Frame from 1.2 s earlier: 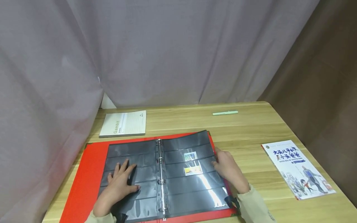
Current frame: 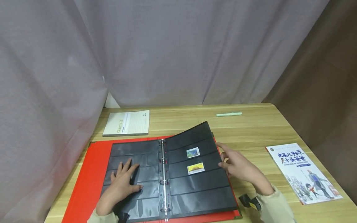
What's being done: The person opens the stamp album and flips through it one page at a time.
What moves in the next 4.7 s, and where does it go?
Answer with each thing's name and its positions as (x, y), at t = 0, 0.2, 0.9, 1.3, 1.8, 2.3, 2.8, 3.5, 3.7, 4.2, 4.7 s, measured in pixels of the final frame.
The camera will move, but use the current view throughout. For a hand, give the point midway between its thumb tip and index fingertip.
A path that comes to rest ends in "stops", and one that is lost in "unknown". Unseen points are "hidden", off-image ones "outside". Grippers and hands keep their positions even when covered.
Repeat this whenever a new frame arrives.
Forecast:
black album page with two stamps: (196, 170) (196, 169) (194, 166) (190, 164) (186, 163) (182, 162) (176, 163) (171, 169) (167, 170) (156, 169) (153, 166)
right hand: (222, 153) (221, 151) (214, 144) (205, 140) (197, 140) (189, 138) (182, 139) (170, 141) (166, 143) (152, 149) (157, 146)

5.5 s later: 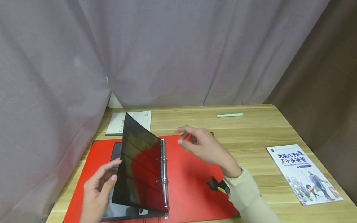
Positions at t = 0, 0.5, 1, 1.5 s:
black album page with two stamps: (141, 167) (134, 169) (131, 174) (131, 177)
left hand: (125, 166) (110, 169) (103, 176) (107, 181)
right hand: (182, 138) (195, 137) (200, 143) (204, 145)

